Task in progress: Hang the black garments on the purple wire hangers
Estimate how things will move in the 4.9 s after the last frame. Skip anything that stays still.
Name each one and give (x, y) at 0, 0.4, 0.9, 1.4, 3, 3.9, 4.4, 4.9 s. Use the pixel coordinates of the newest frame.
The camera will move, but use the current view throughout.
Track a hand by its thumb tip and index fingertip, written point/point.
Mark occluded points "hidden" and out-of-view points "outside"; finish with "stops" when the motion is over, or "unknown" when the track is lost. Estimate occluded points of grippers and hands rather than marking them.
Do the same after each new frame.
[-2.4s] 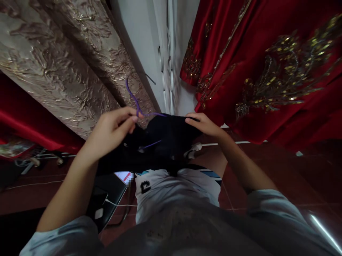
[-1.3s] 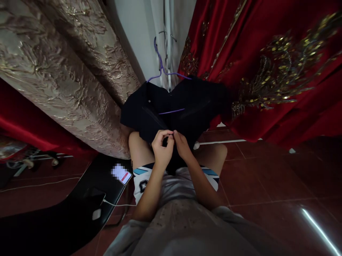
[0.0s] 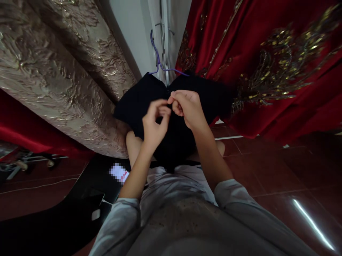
black garment: (170, 121) (168, 122) (167, 118) (176, 120) (167, 127) (171, 122) (172, 119) (171, 114)
left hand: (169, 114)/(171, 107) (166, 93)/(166, 94) (137, 82)/(139, 81) unknown
right hand: (169, 85)/(170, 102) (168, 100)/(167, 108) (164, 106)/(169, 114) (170, 125)/(172, 130) (185, 99)/(193, 105) (213, 90)/(213, 79) unknown

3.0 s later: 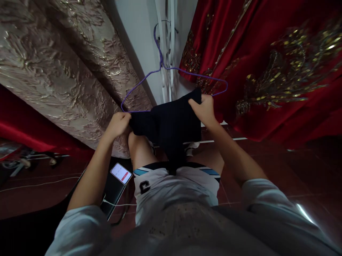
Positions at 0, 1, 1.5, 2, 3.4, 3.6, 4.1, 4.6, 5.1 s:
black garment: (170, 128) (174, 123) (175, 120) (176, 115) (173, 117) (174, 121) (170, 120) (171, 117) (171, 115)
purple wire hanger: (167, 84) (167, 84) (167, 84) (167, 84) (175, 69) (174, 78) stops
left hand: (129, 116)/(129, 123) (134, 97)/(140, 95) (138, 82)/(134, 82) (140, 84)/(133, 95) (133, 110)/(134, 104) (142, 121)/(139, 117) (142, 128)/(138, 123) (158, 141)/(153, 134) (173, 142)/(172, 144)
right hand: (189, 100)/(198, 106) (219, 91)/(219, 80) unknown

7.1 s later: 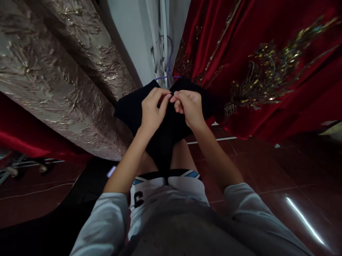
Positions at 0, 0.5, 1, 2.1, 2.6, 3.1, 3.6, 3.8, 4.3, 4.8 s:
black garment: (166, 124) (171, 116) (171, 153) (170, 129) (177, 123) (179, 117) (169, 162) (138, 166) (165, 116) (167, 124)
purple wire hanger: (168, 80) (168, 80) (168, 80) (168, 80) (168, 80) (168, 80) (137, 124) (136, 138) (151, 69) (159, 82)
right hand: (173, 88)/(173, 101) (160, 123)/(161, 130) (167, 145)/(167, 135) (194, 106)/(194, 101) unknown

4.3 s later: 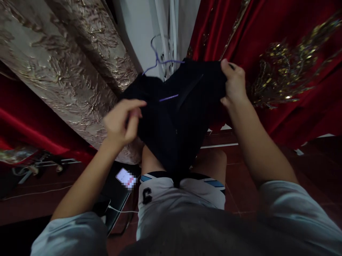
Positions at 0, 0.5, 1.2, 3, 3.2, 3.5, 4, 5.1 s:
black garment: (174, 117) (176, 126) (176, 126) (180, 143) (177, 145) (178, 147) (180, 138) (183, 141)
purple wire hanger: (162, 73) (170, 84) stops
left hand: (137, 112)/(144, 101) (168, 130)/(168, 124) (172, 143)/(168, 137) (195, 188)/(200, 184) unknown
right hand: (224, 56)/(219, 69) (228, 98)/(229, 98) (180, 139)/(180, 147) (186, 78)/(183, 91) (184, 93)/(182, 103) (183, 102)/(180, 110) (184, 98)/(182, 108) (183, 141)/(184, 147)

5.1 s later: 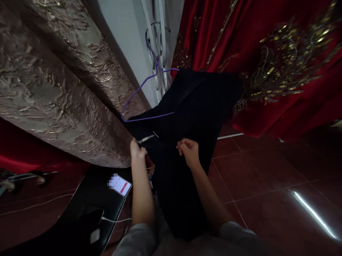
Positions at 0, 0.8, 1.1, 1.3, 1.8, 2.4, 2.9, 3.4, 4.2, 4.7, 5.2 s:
black garment: (179, 142) (175, 175) (178, 174) (172, 163) (171, 160) (169, 143) (177, 129) (174, 131) (155, 157) (166, 130) (170, 132)
purple wire hanger: (160, 87) (160, 87) (160, 87) (160, 87) (160, 87) (160, 87) (160, 87) (158, 74) (128, 109) (185, 69) (167, 74)
left hand: (138, 128)/(144, 131) (172, 141)/(176, 144) (165, 152)/(164, 152) (144, 145)/(143, 141) (135, 152)/(132, 153) (120, 96)/(129, 90) (127, 99)/(131, 98) (111, 93)/(126, 99) (144, 112)/(135, 121) (106, 103)/(127, 105) (136, 130)/(130, 125)
right hand: (179, 143)/(181, 149) (176, 150)/(165, 146) (175, 155)/(174, 146) (181, 137)/(188, 140) (182, 108)/(182, 110) (203, 106)/(202, 96) (230, 67)/(229, 72) unknown

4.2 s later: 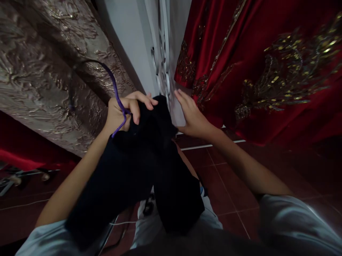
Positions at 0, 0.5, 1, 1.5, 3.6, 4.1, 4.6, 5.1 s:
black garment: (152, 164) (166, 134) (170, 137) (169, 137) (178, 147) (184, 155) (172, 174) (176, 166)
purple wire hanger: (124, 121) (187, 77) (171, 81) (166, 93) stops
left hand: (143, 119)/(135, 126) (110, 107)/(130, 109) (137, 133)/(132, 128) (143, 142)/(138, 140) (144, 121)/(145, 123) (164, 136)/(166, 134) (167, 121)/(170, 119) (166, 143)/(164, 149)
right hand: (173, 128)/(170, 97) (203, 112)/(215, 86) (210, 116)/(209, 87) (170, 142)/(172, 146) (172, 129)/(172, 135) (196, 138)/(196, 143) (175, 142)/(178, 134) (176, 127)/(177, 130)

